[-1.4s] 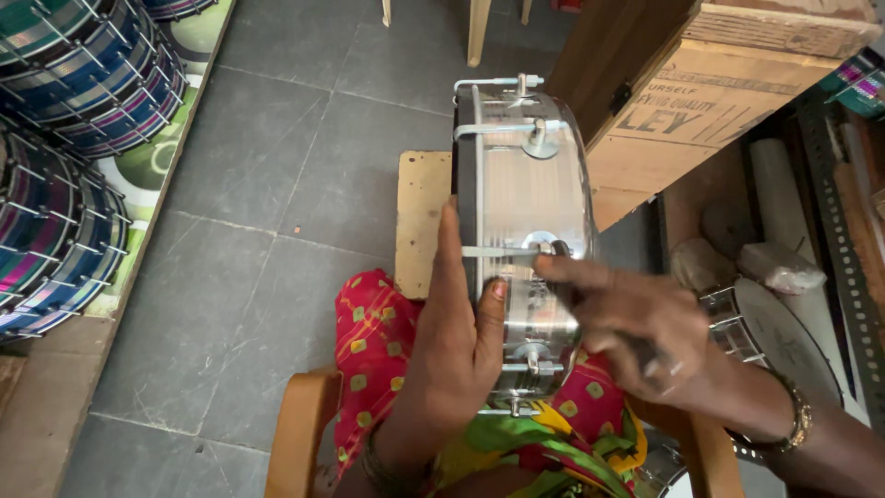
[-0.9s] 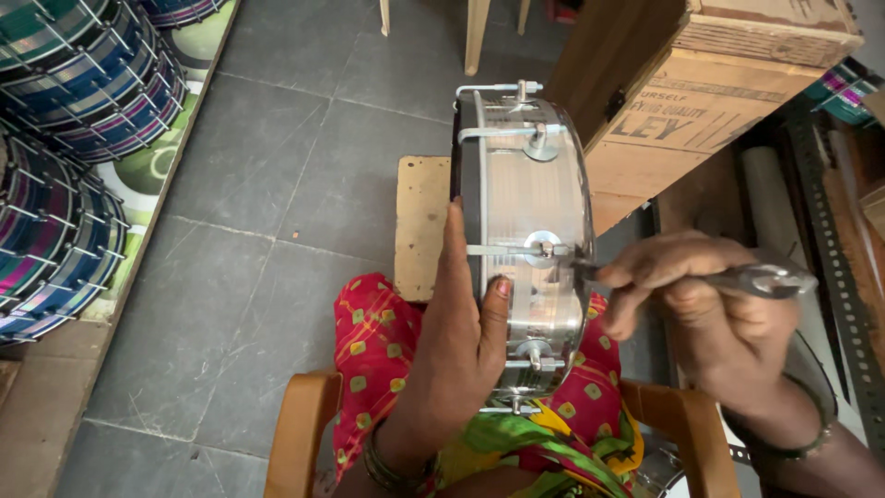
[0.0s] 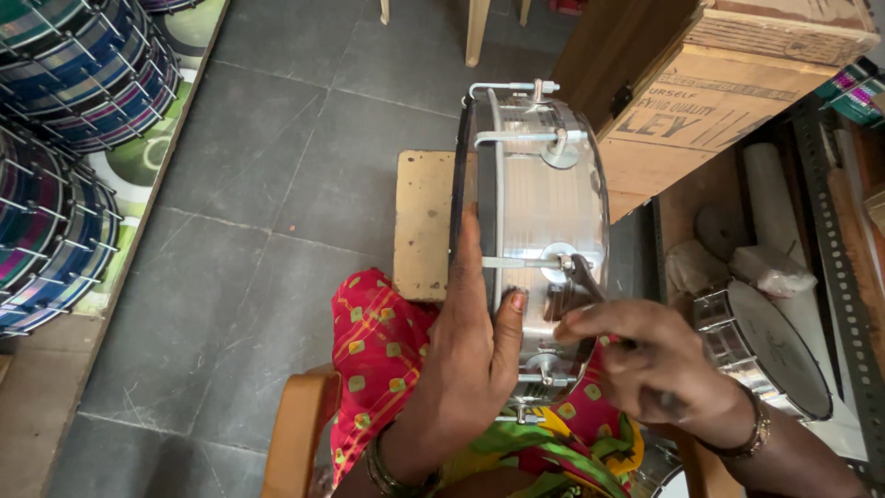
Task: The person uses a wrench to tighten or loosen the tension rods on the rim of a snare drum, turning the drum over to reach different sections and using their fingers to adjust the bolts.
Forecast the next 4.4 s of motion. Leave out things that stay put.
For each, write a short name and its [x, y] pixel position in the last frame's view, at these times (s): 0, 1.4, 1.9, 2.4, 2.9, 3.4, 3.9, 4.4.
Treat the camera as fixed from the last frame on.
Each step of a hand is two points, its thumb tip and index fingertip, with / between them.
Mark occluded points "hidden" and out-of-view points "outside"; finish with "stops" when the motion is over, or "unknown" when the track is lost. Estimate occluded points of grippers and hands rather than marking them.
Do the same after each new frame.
chrome snare drum: [532, 242] [542, 246] [542, 248] [547, 245] [539, 256] [537, 245] [537, 250] [533, 269]
steel open-ended wrench: [622, 332] [710, 263] [632, 216] [687, 346] [673, 178] [656, 345] [677, 229] [735, 325]
left hand: [515, 294]/[464, 215] [528, 310]/[483, 227] [532, 320]/[486, 235] [535, 325]/[490, 242] [534, 329]/[485, 242] [530, 325]/[484, 242] [529, 323]/[481, 239] [530, 331]/[483, 246]
right hand: [648, 323]/[667, 304] [708, 258]/[713, 201] [638, 194]/[618, 161] [677, 326]/[689, 287] [683, 141]/[666, 96] [675, 361]/[686, 309] [665, 219]/[641, 215] [749, 320]/[705, 295]

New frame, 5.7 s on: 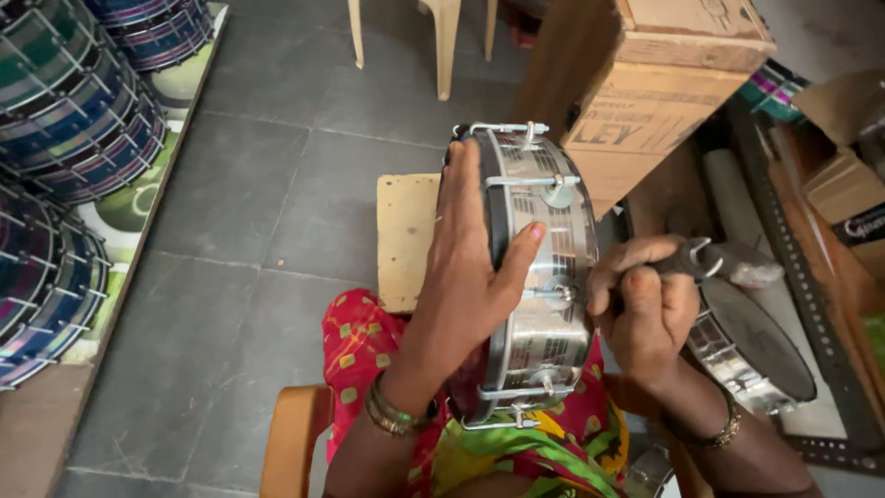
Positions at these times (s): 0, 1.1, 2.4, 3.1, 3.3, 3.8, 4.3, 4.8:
chrome snare drum: [532, 274] [468, 277] [491, 234] [476, 189] [477, 191] [467, 187] [462, 186] [471, 190]
steel open-ended wrench: [650, 271] [535, 195] hidden [605, 145] [616, 197] [569, 203] [552, 298] [560, 311]
left hand: [531, 227]/[467, 144] [416, 287]/[390, 219] [451, 302]/[423, 244] [453, 230]/[429, 164] [456, 211]/[433, 161] [453, 199]/[442, 155] [442, 202]/[434, 156] [444, 198]/[436, 154]
right hand: [642, 279]/[625, 263] [525, 199]/[508, 207] [491, 206]/[480, 223] [608, 119]/[599, 105] [615, 161]/[616, 132] [558, 188]/[561, 160] [556, 303]/[558, 301] [546, 344]/[554, 338]

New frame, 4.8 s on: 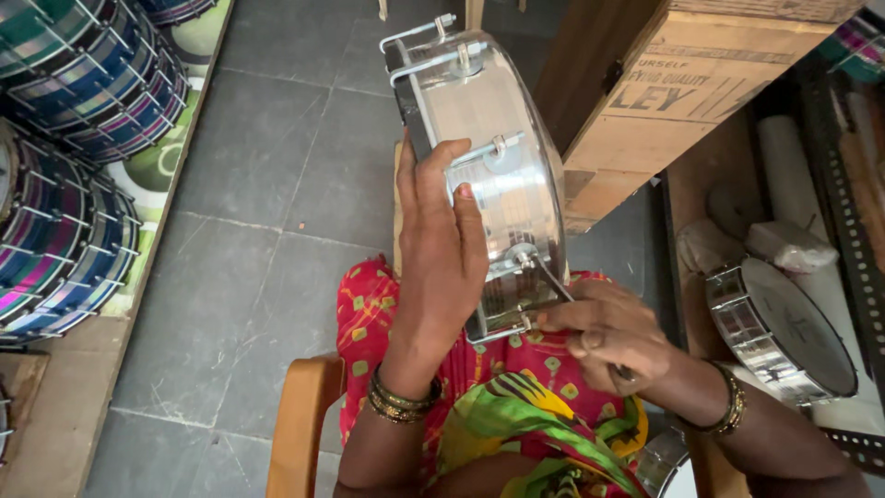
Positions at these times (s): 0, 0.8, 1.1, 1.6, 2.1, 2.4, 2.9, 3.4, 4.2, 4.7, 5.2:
chrome snare drum: [489, 180] [486, 179] [483, 183] [480, 171] [478, 176] [475, 176] [466, 174] [479, 177] [475, 171] [477, 185] [480, 176]
steel open-ended wrench: [578, 313] [598, 342] [616, 218] [610, 308] [654, 262] [575, 205] [603, 338] [582, 332] [606, 328] [610, 212] [618, 300]
left hand: [458, 188]/[453, 138] [468, 190]/[465, 139] [467, 196]/[462, 144] [471, 194]/[463, 147] [459, 195]/[451, 142] [464, 199]/[456, 150] [450, 193]/[441, 143] [468, 202]/[461, 151] [473, 199]/[464, 154] [474, 205]/[464, 146] [471, 204]/[459, 152]
right hand: [561, 346]/[570, 341] [596, 401]/[586, 386] [618, 206]/[628, 158] [585, 302]/[574, 300] [669, 270]/[682, 218] [568, 200]/[550, 168] [575, 385]/[576, 373] [575, 383]/[582, 360] [638, 351]/[587, 325] [612, 215]/[604, 174] [584, 293]/[590, 282]

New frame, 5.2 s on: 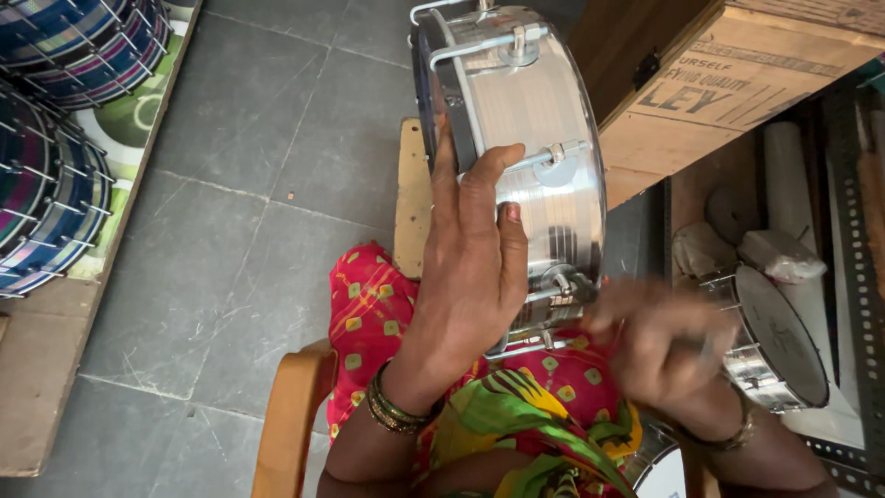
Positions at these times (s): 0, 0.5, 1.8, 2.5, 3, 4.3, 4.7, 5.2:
chrome snare drum: [520, 177] [516, 183] [515, 171] [540, 184] [549, 208] [553, 208] [541, 194] [556, 211]
steel open-ended wrench: [650, 321] [707, 323] [656, 298] [792, 284] [755, 222] [701, 226] [631, 351] [719, 175]
left hand: [505, 206]/[501, 148] [505, 208]/[500, 146] [503, 206]/[496, 140] [528, 226]/[524, 183] [539, 263]/[548, 237] [555, 274]/[556, 246] [532, 230]/[532, 199] [548, 259]/[552, 237]
right hand: [612, 310]/[621, 299] [710, 324]/[746, 273] [623, 285]/[607, 269] [816, 279]/[851, 207] [777, 204]/[777, 161] [695, 231]/[697, 209] [602, 361]/[600, 359] [708, 151]/[726, 87]

